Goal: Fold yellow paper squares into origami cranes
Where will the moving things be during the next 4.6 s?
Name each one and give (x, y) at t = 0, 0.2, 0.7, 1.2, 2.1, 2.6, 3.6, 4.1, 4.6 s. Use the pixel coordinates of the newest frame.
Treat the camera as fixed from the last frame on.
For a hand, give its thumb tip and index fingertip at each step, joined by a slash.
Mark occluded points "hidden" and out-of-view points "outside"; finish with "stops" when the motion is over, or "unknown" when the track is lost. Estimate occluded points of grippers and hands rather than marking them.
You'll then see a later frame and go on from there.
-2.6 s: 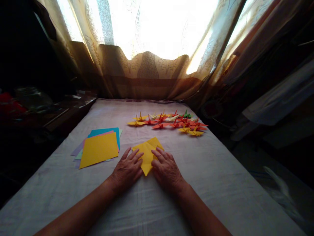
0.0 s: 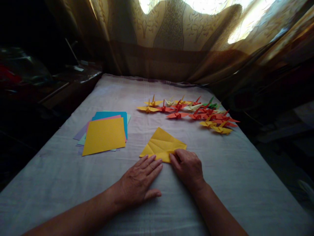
left hand: (161, 196)/(165, 168) (161, 197)/(165, 168) (160, 196)/(164, 168) (160, 195)/(164, 168) (159, 194)/(163, 167) (139, 186)/(146, 161) (151, 178)/(154, 160) (157, 176)/(159, 163) (148, 159)/(154, 149)
right hand: (173, 153)/(175, 160) (173, 152)/(174, 160) (172, 152)/(175, 159) (173, 151)/(174, 150) (167, 155)/(173, 155) (166, 154)/(173, 155) (175, 157)/(182, 155) (173, 164)/(169, 155) (167, 165)/(166, 157)

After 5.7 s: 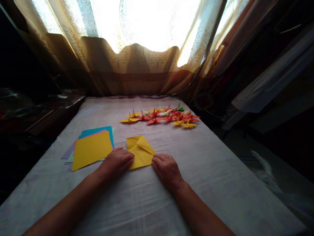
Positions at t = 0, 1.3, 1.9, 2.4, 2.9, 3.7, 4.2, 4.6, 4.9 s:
left hand: (132, 159)/(133, 162) (132, 160)/(137, 160) (136, 157)/(143, 152) (146, 173)/(150, 160) (146, 174)/(150, 161) (145, 172)/(149, 162) (147, 174)/(150, 158) (147, 174)/(150, 159) (147, 177)/(150, 159)

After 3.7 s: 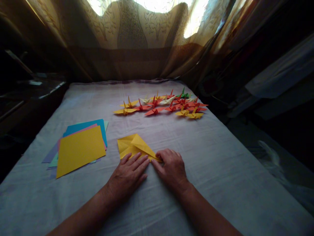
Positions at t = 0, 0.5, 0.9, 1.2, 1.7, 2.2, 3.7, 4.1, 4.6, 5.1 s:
left hand: (145, 174)/(150, 161) (147, 175)/(150, 157) (147, 176)/(150, 158) (147, 178)/(150, 158) (148, 179)/(150, 158) (148, 179)/(150, 158) (150, 178)/(149, 157) (148, 176)/(151, 156) (136, 172)/(138, 153) (149, 174)/(152, 156)
right hand: (153, 158)/(156, 159) (154, 159)/(156, 159) (153, 159)/(156, 159) (154, 158)/(156, 159) (157, 160)/(156, 160) (155, 159)/(156, 156) (150, 175)/(153, 155) (148, 177)/(153, 154) (149, 175)/(153, 154) (149, 174)/(153, 154)

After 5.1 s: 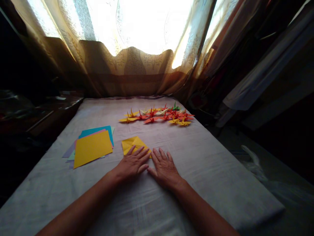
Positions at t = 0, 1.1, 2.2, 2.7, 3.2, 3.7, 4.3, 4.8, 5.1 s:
creased yellow origami paper: (135, 145) (138, 150) (147, 151) (143, 151) (140, 153) (141, 149) stops
left hand: (147, 167)/(149, 154) (136, 161)/(133, 150) (138, 153)/(142, 145) (140, 155)/(135, 147) (126, 174)/(133, 156) (131, 157)/(129, 161) (143, 173)/(147, 163) stops
right hand: (147, 168)/(150, 153) (149, 160)/(147, 151) (156, 168)/(152, 165) (150, 165)/(150, 166) (154, 161)/(152, 163) (155, 161)/(155, 164) (156, 159)/(157, 164) stops

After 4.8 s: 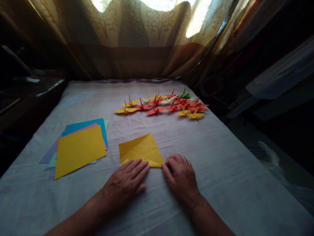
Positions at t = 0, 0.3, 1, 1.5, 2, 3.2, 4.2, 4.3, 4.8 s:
creased yellow origami paper: (141, 151) (141, 150) (140, 150) (141, 150) (141, 150) (140, 152) (150, 149) (148, 148) (145, 152)
left hand: (145, 186)/(150, 169) (145, 185)/(150, 169) (144, 184)/(150, 168) (144, 183)/(150, 169) (145, 182)/(149, 169) (134, 182)/(134, 165) (136, 157)/(139, 140) (131, 155)/(138, 138) (129, 171)/(135, 165)
right hand: (164, 163)/(166, 169) (164, 163)/(166, 169) (164, 163)/(165, 167) (160, 164)/(162, 155) (165, 162)/(167, 148) (165, 165)/(162, 165) (165, 152)/(160, 152) (164, 155)/(161, 156) (162, 164)/(158, 165)

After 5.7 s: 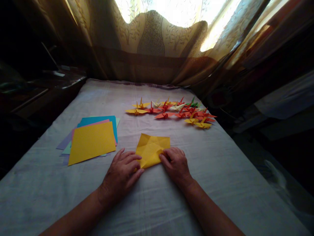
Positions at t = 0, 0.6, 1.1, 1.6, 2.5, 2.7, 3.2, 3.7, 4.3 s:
left hand: (140, 168)/(138, 170) (138, 167)/(144, 165) (146, 183)/(151, 164) (150, 192)/(154, 169) (150, 191)/(154, 169) (150, 190)/(154, 168) (145, 191)/(149, 169) (129, 186)/(133, 175) (142, 157)/(146, 150)
right hand: (162, 153)/(162, 157) (162, 151)/(164, 156) (162, 151)/(164, 157) (162, 151)/(164, 156) (163, 152)/(164, 150) (156, 157)/(161, 154) (166, 154)/(171, 150) (167, 152)/(170, 150) (161, 155)/(157, 139)

